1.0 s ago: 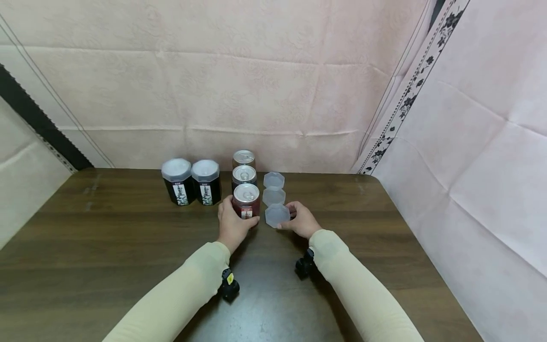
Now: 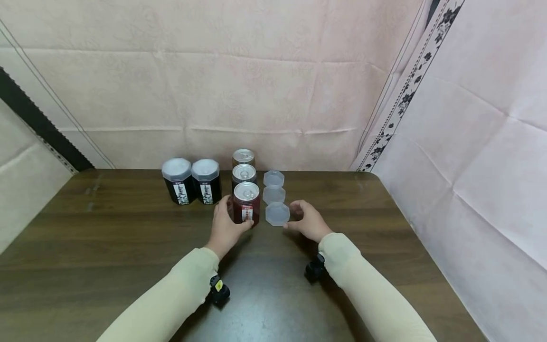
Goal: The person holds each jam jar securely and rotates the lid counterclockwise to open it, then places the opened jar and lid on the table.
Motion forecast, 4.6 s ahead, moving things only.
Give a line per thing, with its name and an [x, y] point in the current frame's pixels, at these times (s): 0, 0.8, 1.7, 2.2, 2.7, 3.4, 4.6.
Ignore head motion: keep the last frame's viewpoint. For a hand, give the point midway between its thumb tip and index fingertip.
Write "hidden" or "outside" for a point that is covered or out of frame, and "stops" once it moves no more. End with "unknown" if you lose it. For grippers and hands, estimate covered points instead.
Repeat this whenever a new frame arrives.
left hand: [239, 208] [217, 212] [195, 210] [189, 208] [182, 204] [174, 200] unknown
right hand: [285, 215] [288, 211] [284, 200] [276, 202] [271, 200] [262, 198] [245, 193]

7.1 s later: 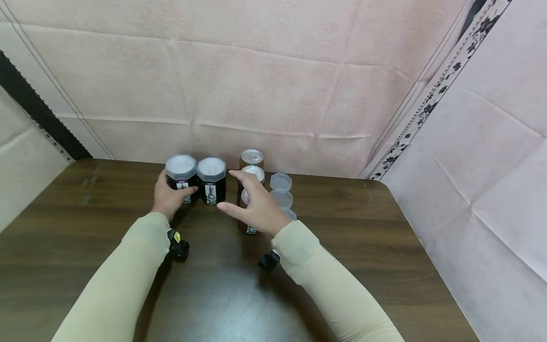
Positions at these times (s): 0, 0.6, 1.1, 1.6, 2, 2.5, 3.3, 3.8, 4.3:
dark jam jar with white label: [183, 181] [183, 181] [182, 181] [175, 182] [167, 186] [166, 191] [178, 199] [195, 210] [210, 218]
clear hexagonal plastic lid: [180, 165] [180, 166] [181, 166] [172, 167] [164, 170] [163, 175] [177, 184] [197, 198] [212, 208]
left hand: [180, 176] [180, 179] [180, 179] [172, 180] [163, 183] [162, 187] [176, 198] [194, 209] [208, 220]

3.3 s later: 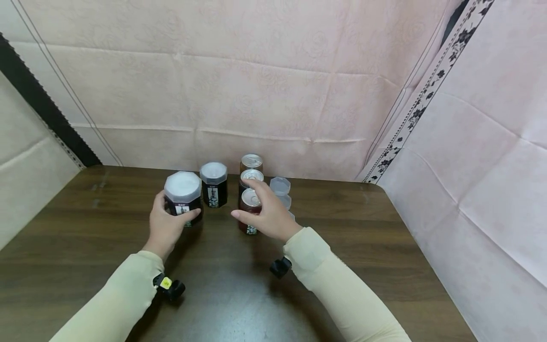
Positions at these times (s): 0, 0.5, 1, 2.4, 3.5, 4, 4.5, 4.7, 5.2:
dark jam jar with white label: [184, 199] [199, 209] [213, 216] [242, 230] [246, 231] [247, 232] [247, 233] [247, 234] [247, 239]
clear hexagonal plastic lid: [183, 185] [201, 198] [216, 206] [250, 222] [256, 222] [257, 223] [259, 224] [260, 225] [260, 230]
left hand: [182, 199] [199, 208] [212, 218] [240, 231] [245, 234] [247, 234] [249, 236] stops
right hand: [236, 195] [240, 199] [243, 203] [247, 214] [247, 221] [247, 221] [248, 223] [249, 225] [248, 231]

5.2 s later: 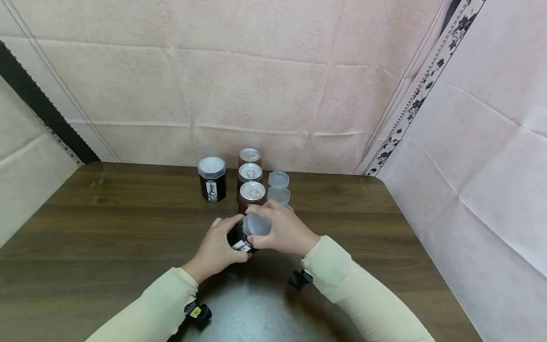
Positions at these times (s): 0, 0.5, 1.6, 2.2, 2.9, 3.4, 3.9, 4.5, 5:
clear hexagonal plastic lid: [257, 224] [258, 225] [261, 230] [274, 214] [279, 215] [284, 217] [286, 218] [289, 219] [292, 220]
right hand: [246, 225] [247, 226] [250, 230] [263, 214] [269, 213] [276, 211] [278, 212] [283, 214] [285, 216]

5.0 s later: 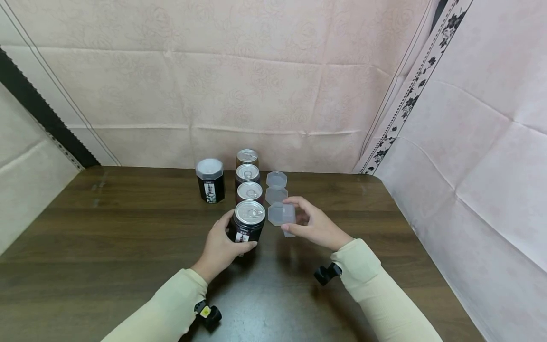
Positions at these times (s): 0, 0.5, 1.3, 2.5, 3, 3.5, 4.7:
clear hexagonal plastic lid: [289, 219] [291, 220] [290, 221] [292, 223] [291, 226] [290, 227] [291, 234]
right hand: [281, 214] [282, 215] [285, 215] [291, 217] [289, 222] [289, 224] [290, 231]

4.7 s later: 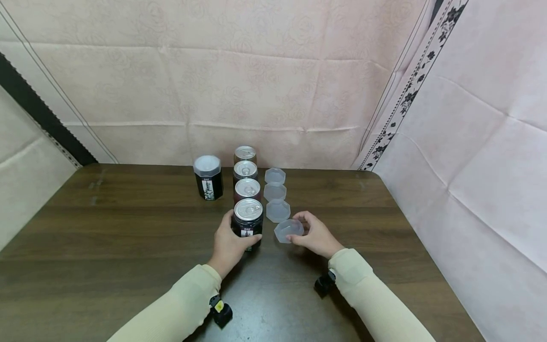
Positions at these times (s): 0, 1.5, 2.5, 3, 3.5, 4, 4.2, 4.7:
left hand: [246, 221] [247, 222] [245, 223] [245, 222] [241, 223] [229, 223] [226, 222] [215, 219]

